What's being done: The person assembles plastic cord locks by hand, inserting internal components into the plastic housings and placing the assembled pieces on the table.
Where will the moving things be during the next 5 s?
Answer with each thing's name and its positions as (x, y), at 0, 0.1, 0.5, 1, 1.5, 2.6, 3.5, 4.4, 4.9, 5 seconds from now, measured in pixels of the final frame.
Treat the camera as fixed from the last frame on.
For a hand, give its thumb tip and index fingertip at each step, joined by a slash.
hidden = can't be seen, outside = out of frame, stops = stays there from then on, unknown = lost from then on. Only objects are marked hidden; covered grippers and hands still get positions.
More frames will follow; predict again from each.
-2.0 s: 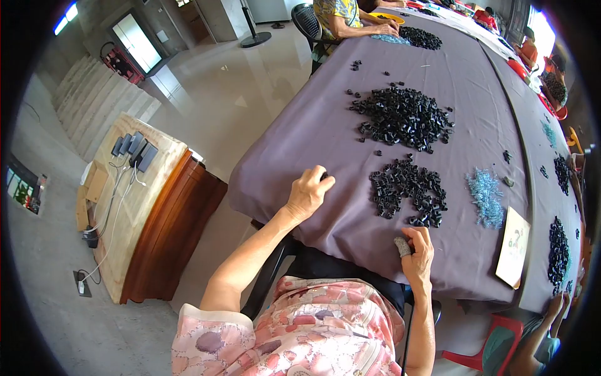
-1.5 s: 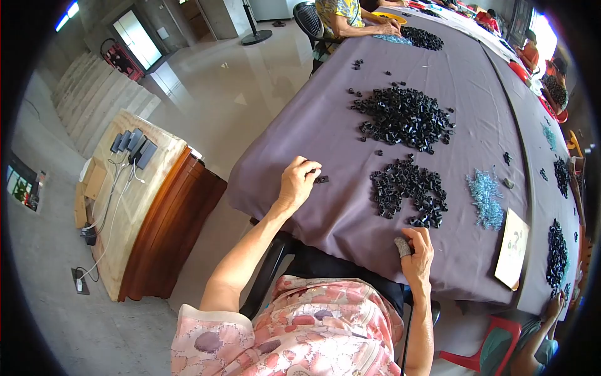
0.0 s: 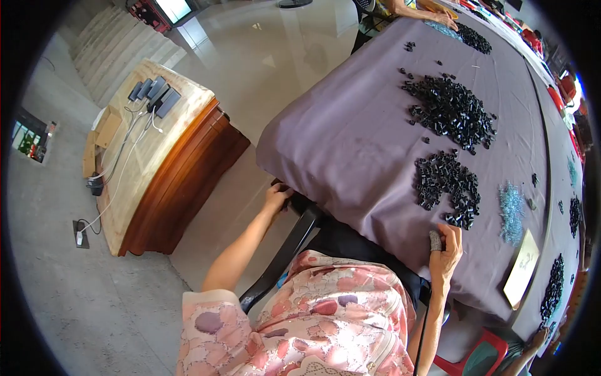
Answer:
left hand: (293, 189)/(292, 188) (301, 186)/(300, 185) (304, 181)/(302, 179) (304, 179)/(301, 177) (308, 198)/(306, 190) (446, 246)/(446, 243) (478, 237)/(481, 234) (480, 235)/(475, 243) stops
right hand: (438, 235)/(441, 225) (439, 238)/(441, 225) (439, 241)/(440, 223) (438, 237)/(441, 224) (451, 240)/(456, 230) (497, 226)/(498, 217) (498, 239)/(497, 235) (481, 245)/(480, 243) stops

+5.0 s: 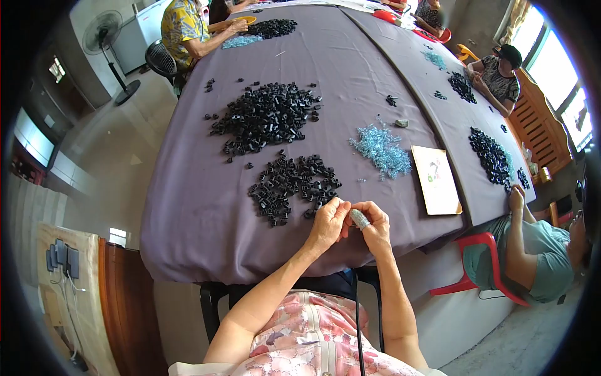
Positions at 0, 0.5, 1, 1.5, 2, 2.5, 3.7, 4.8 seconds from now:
left hand: (347, 202)/(348, 215) (357, 235)/(355, 243) outside outside outside outside outside outside

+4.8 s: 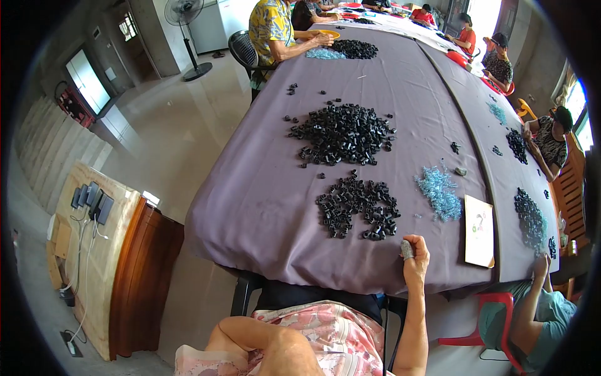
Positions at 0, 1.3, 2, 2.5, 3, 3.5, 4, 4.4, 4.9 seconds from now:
left hand: outside outside outside (356, 283)/(355, 283) (314, 180)/(311, 183) (321, 146)/(316, 139) (315, 155)/(312, 153) (311, 160)/(309, 157) (306, 142)/(305, 136)
right hand: (405, 246)/(405, 240) (405, 245)/(405, 240) (406, 245)/(405, 240) (405, 246)/(405, 240) (447, 192)/(441, 196) (407, 238)/(406, 240) (466, 209)/(463, 209) (459, 226)/(465, 214) (411, 256)/(412, 248)

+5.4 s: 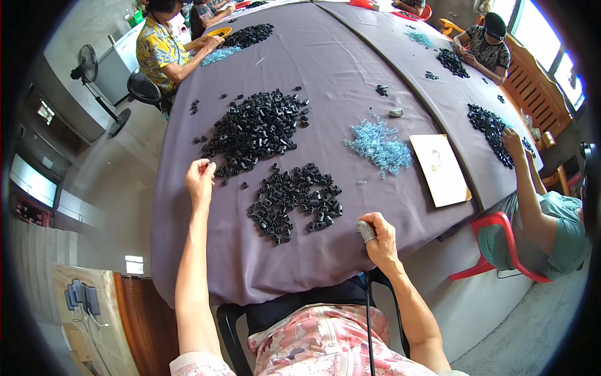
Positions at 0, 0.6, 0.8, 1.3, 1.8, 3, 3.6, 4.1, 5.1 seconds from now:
black cord lock housing: (210, 164) (302, 232) (316, 235) (319, 242) (312, 249) (303, 245) (311, 244) (315, 246) (305, 250)
black cord lock plunger: hidden hidden hidden hidden hidden hidden (350, 232) (327, 246) hidden
left hand: (213, 164)/(209, 160) (295, 233)/(300, 226) (308, 235)/(313, 230) (314, 241)/(318, 237) (308, 246)/(312, 243) (296, 244)/(299, 240) (306, 244)/(309, 237) (309, 246)/(313, 240) (305, 250)/(306, 247)
right hand: (366, 231)/(363, 221) (365, 235)/(358, 225) (355, 243)/(345, 232) (336, 245)/(325, 237) (317, 247)/(321, 244) (347, 162)/(344, 153) (351, 238)/(349, 229) (332, 247)/(327, 241) (310, 252)/(314, 249)

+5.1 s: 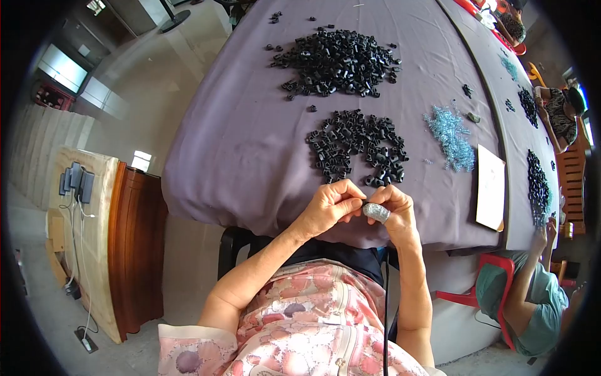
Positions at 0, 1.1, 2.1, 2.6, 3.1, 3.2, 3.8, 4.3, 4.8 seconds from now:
black cord lock housing: (363, 202) hidden (349, 199) hidden hidden hidden (266, 161) stops
black cord lock housing: hidden hidden hidden hidden hidden hidden (345, 121) (367, 181) (358, 187)
left hand: (361, 202)/(363, 200) (360, 203)/(362, 193) (355, 186)/(357, 181) (273, 159)/(271, 155) (311, 101)/(309, 96) (318, 93)/(315, 86) (347, 128)/(348, 116) (365, 185)/(368, 173) (351, 182)/(353, 177)
right hand: (367, 206)/(372, 206) (358, 217)/(356, 195) (397, 197)/(403, 179) (434, 167)/(436, 163) (417, 178)/(421, 174) (417, 178)/(422, 175) (416, 183)/(417, 170) (387, 197)/(388, 182) (370, 202)/(372, 191)

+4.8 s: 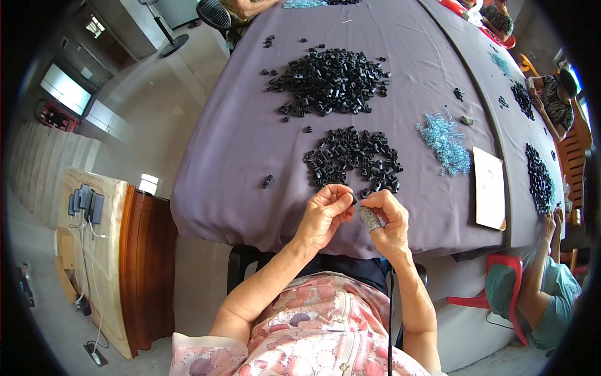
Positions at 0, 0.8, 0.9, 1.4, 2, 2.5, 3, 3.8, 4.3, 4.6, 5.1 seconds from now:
black cord lock housing: (353, 200) (347, 208) (344, 206) (340, 211) (342, 212) (381, 199) (381, 199) (379, 204) (377, 208) stops
black cord lock plunger: hidden hidden hidden hidden hidden (397, 195) (385, 198) hidden hidden hidden hidden
left hand: (346, 196)/(348, 192) (341, 207)/(346, 201) (337, 205)/(343, 200) (332, 207)/(336, 204) (335, 209)/(338, 205) (375, 196)/(377, 194) (374, 194)/(376, 192) (374, 202)/(376, 202) (375, 207)/(375, 208) stops
right hand: (365, 214)/(365, 203) (347, 218)/(352, 209) (344, 215)/(350, 209) (311, 128)/(310, 122) (346, 139)/(345, 126) (401, 195)/(400, 195) (389, 199)/(387, 200) (384, 207)/(385, 206) (382, 210)/(385, 211) (382, 213)/(388, 215) (377, 215)/(384, 217)

